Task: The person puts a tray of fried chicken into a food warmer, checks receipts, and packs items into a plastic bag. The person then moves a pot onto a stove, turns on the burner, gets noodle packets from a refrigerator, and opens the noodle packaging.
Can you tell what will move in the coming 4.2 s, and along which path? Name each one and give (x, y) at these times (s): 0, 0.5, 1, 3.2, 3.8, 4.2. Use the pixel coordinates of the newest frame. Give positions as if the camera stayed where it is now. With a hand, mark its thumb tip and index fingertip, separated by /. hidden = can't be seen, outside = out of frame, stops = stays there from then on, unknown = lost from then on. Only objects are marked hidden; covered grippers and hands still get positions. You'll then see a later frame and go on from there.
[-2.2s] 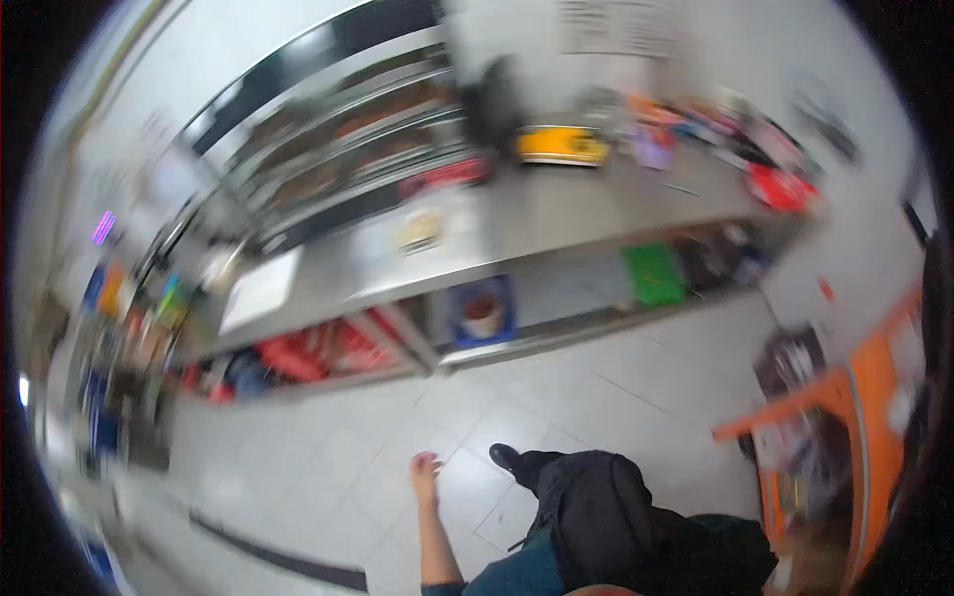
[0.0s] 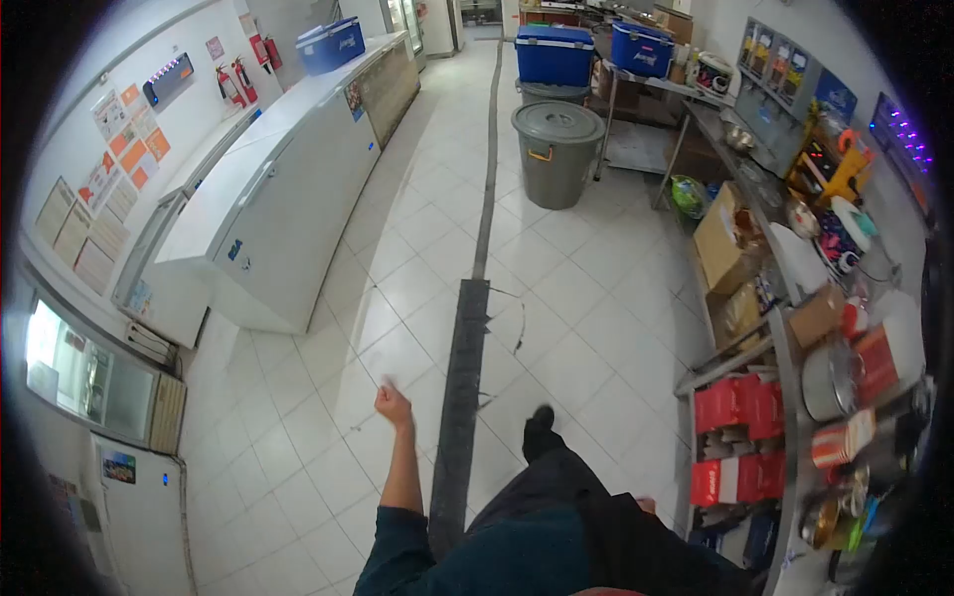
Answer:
left hand: (403, 381)/(395, 397) (401, 119)/(394, 125) (405, 65)/(403, 71) (456, 49)/(456, 50) (478, 37)/(478, 38) (477, 40)/(475, 41)
right hand: (621, 506)/(624, 500) (586, 204)/(594, 206) (557, 179)/(557, 183) outside outside outside

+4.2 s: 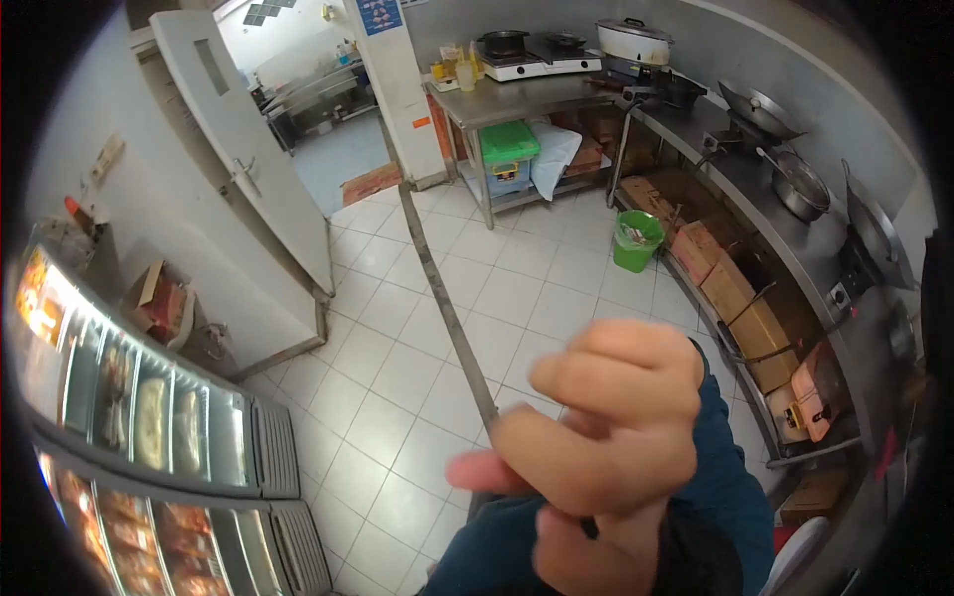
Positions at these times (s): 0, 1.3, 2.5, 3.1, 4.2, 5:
left hand: (448, 541)/(445, 545) (426, 188)/(422, 193) (511, 35)/(505, 36) (500, 29)/(500, 31) stops
right hand: (553, 466)/(526, 452) (507, 20)/(502, 14) (530, 33)/(532, 33) (532, 52)/(534, 52) (543, 77)/(545, 79) (576, 75)/(583, 69)

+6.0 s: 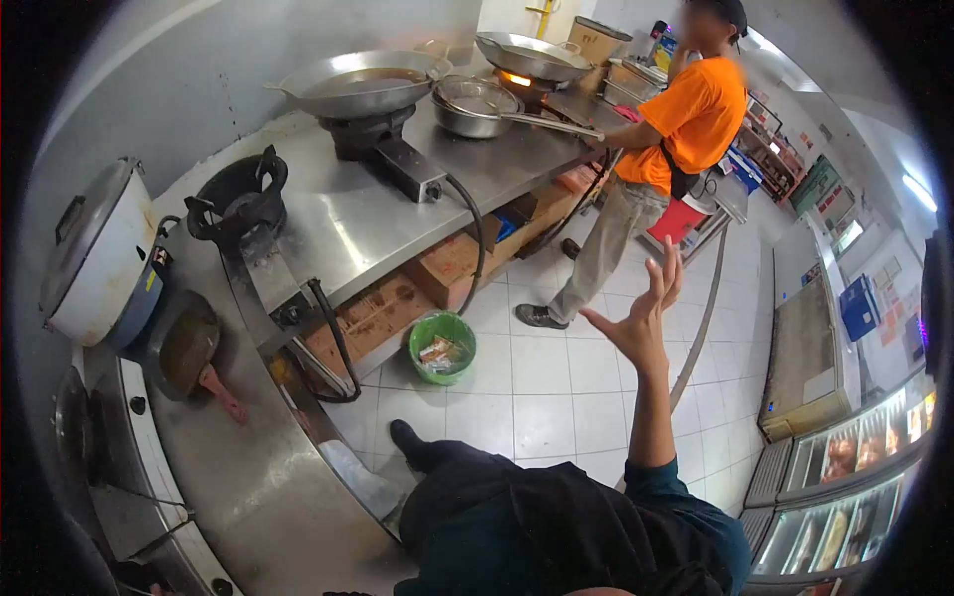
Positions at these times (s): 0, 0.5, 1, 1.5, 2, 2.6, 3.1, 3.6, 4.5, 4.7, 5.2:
round wire mesh strainer: (115, 525) (150, 457) (161, 415) (170, 399) (174, 393) (174, 397) (179, 393) stops
left hand: outside/(145, 595) (214, 545)/(228, 535) (219, 514)/(238, 510) (222, 490)/(242, 489) (222, 486)/(239, 482) (221, 484)/(239, 484) (223, 482)/(242, 481) stops
right hand: (590, 310)/(649, 255) (553, 332)/(608, 287) (578, 329)/(630, 291) (582, 320)/(633, 283) (580, 317)/(624, 278) (578, 320)/(615, 279) (581, 324)/(615, 283) (579, 326)/(611, 284) (579, 302)/(638, 235) (606, 261)/(720, 197) (600, 260)/(690, 212)

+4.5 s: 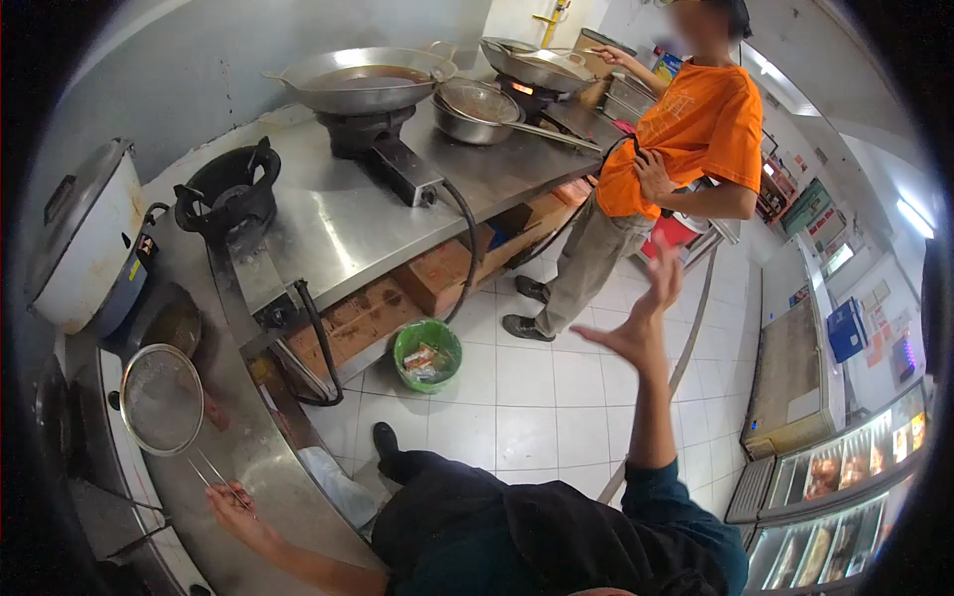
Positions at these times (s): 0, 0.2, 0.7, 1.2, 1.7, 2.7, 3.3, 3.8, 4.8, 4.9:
round wire mesh strainer: (161, 399) (163, 398) (162, 402) (168, 378) (151, 287) (256, 266) (244, 260) stops
left hand: (207, 489)/(224, 487) (206, 491)/(224, 485) (206, 491)/(223, 487) (199, 473)/(221, 467) (156, 360)/(172, 364) (245, 317)/(243, 324) (216, 342)/(200, 337) unknown
right hand: (582, 324)/(651, 259) (618, 285)/(746, 230) (613, 284)/(718, 244) (524, 365)/(523, 337) (497, 457)/(497, 454) (429, 412)/(434, 408) (349, 398)/(357, 394) (133, 487)/(137, 487) unknown

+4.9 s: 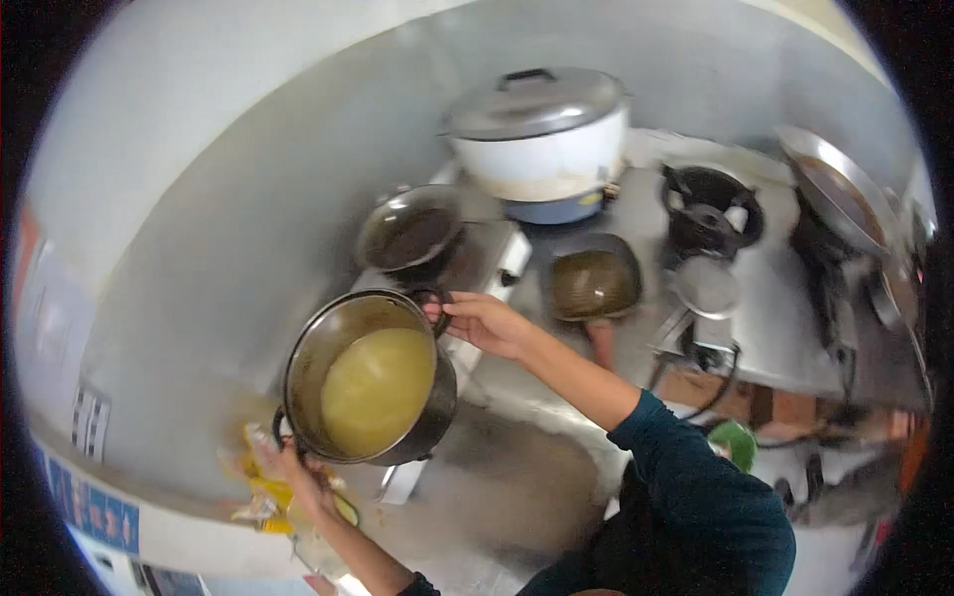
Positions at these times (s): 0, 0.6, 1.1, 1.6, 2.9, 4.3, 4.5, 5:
black two-handled pot of yellow liquid: (368, 378) (703, 204) (726, 174) (716, 184) stops
left hand: (290, 438)/(279, 426) (623, 197)/(618, 202) (680, 151)/(676, 153) (675, 158)/(670, 160) (715, 373)/(703, 373) (714, 367)/(702, 367) (716, 368)/(702, 371) (709, 362)/(706, 371)
right hand: (450, 306)/(437, 301) (799, 194)/(792, 183) (789, 175)/(788, 167) (777, 178)/(776, 178) (723, 346)/(725, 347) (724, 342)/(723, 351) stops

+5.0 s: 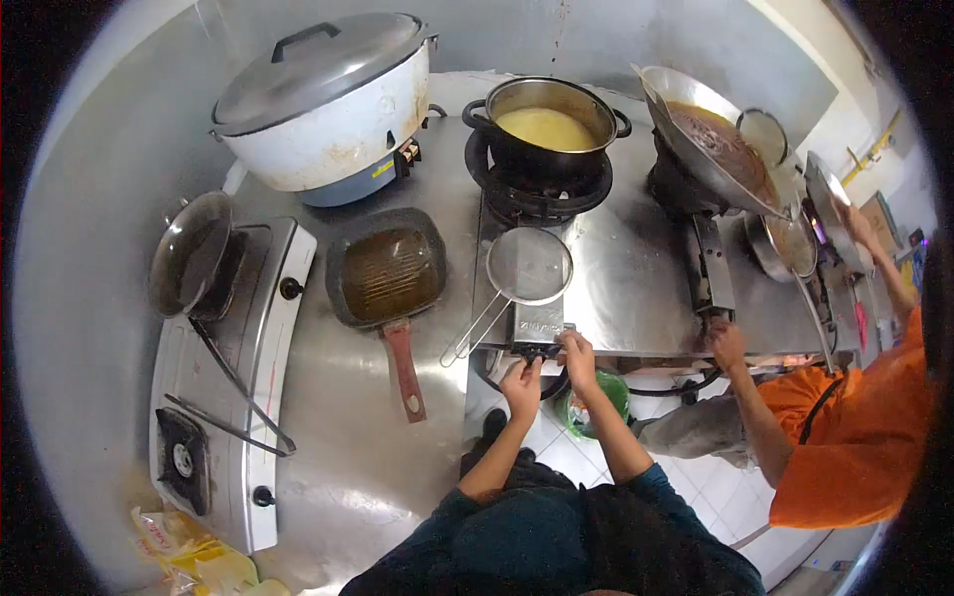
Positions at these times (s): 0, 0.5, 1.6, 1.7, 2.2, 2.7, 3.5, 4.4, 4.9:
left hand: (537, 359)/(535, 368) (535, 360)/(537, 360) (533, 360)/(534, 365) (532, 360)/(535, 365) (548, 382)/(547, 382) (661, 525)/(661, 521) outside outside unknown
right hand: (565, 335)/(557, 338) (566, 335)/(559, 340) (584, 488)/(580, 490) (584, 481)/(580, 484) (609, 523)/(605, 519) outside outside unknown

